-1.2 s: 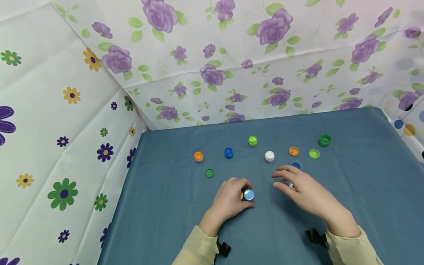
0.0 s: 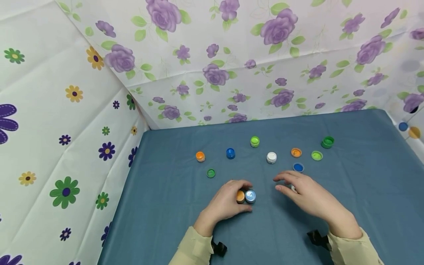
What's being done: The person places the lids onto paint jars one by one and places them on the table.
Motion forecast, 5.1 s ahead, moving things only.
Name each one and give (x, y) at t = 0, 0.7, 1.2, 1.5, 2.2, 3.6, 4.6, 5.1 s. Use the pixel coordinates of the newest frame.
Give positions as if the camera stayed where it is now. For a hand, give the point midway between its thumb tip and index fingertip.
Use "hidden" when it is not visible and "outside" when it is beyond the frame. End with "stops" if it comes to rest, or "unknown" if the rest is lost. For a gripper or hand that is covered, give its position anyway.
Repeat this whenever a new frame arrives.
dark green paint jar: (328, 142) (328, 142) (328, 142) (328, 142) (329, 143) (335, 146) (299, 166) (282, 173)
dark green lid: (211, 173) (211, 173) (211, 173) (211, 173) (211, 173) (207, 171) (206, 166) (217, 163)
left hand: (249, 196) (239, 193) (220, 182) (215, 180) (205, 171) (210, 169) (208, 163) (217, 160)
right hand: (270, 182) (286, 177) (329, 147) (328, 141) (323, 141) (327, 144) (291, 164) (274, 172)

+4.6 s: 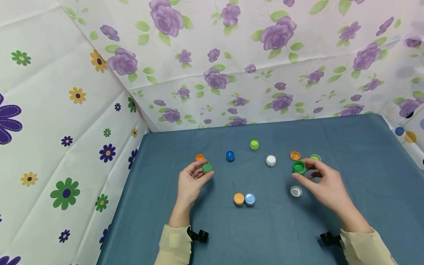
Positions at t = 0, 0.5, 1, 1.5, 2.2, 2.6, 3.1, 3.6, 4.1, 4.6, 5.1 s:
dark green paint jar: (299, 168) (282, 175) (274, 180) (272, 180) (268, 182) (269, 184) (264, 186) stops
dark green lid: (207, 168) (217, 165) (224, 170) (237, 170) (259, 179) (261, 182) (257, 182) stops
left hand: (208, 165) (218, 162) (226, 168) (237, 166) (258, 178) (260, 181) (256, 180) (257, 181) (255, 179) (255, 178) (251, 175)
right hand: (290, 166) (274, 175) (269, 180) (267, 180) (262, 182) (262, 184) (258, 184) stops

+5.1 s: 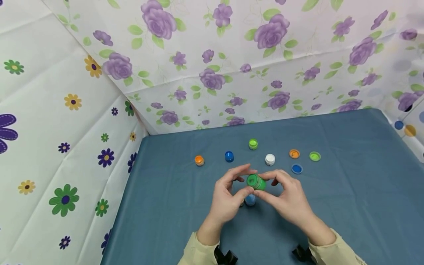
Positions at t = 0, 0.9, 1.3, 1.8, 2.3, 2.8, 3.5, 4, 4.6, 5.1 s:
left hand: (249, 175) (246, 172) (248, 173) (250, 174) (249, 173) (249, 173) (250, 173) (250, 175) (253, 181) (253, 183)

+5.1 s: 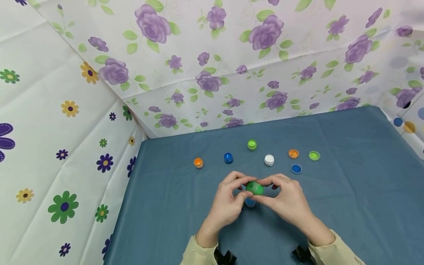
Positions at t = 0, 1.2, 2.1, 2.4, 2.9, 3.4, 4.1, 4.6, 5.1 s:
dark green paint jar: (258, 190) (273, 193) (267, 201) (265, 203) stops
dark green lid: (251, 187) (269, 191) (267, 198) (265, 201) stops
left hand: (252, 184) (213, 163) (182, 172) (182, 173) (184, 173) (183, 172) (184, 171) (189, 167) (197, 161)
right hand: (252, 190) (264, 192) (261, 199) (259, 202) (259, 202) (257, 200) (258, 199) (267, 194) (267, 194)

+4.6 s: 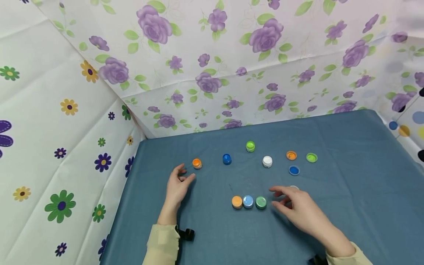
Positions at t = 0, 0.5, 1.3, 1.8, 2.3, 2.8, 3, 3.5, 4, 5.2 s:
orange paint jar: (197, 163) (197, 163) (190, 170) (188, 173) (194, 174) (193, 174) (195, 175) (223, 177) (230, 179) (231, 183)
orange lid: (291, 155) (291, 155) (291, 155) (291, 155) (291, 154) (293, 153) (294, 152) (253, 173) (244, 176) (240, 182)
left hand: (187, 168) (196, 162) (192, 168) (190, 171) (193, 170) (193, 172) (194, 172) (220, 176) (228, 177) (231, 181)
right hand: (265, 195) (266, 195) (276, 186) (286, 157) (283, 155) (285, 153) (285, 151) (246, 171) (237, 174) (233, 184)

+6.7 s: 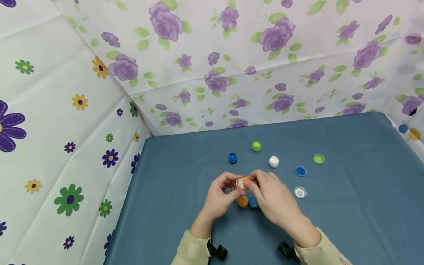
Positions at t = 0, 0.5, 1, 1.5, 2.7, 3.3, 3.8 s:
orange paint jar: (242, 183) (242, 184) (240, 183) (239, 183) (225, 196) (228, 202) (230, 201)
orange lid: (248, 180) (247, 182) (246, 181) (245, 181) (226, 194) (228, 200) (230, 200)
left hand: (240, 184) (242, 184) (237, 182) (237, 184) (227, 195) (229, 202) (230, 201)
right hand: (242, 181) (244, 181) (239, 181) (239, 181) (272, 179) (281, 180) (291, 177)

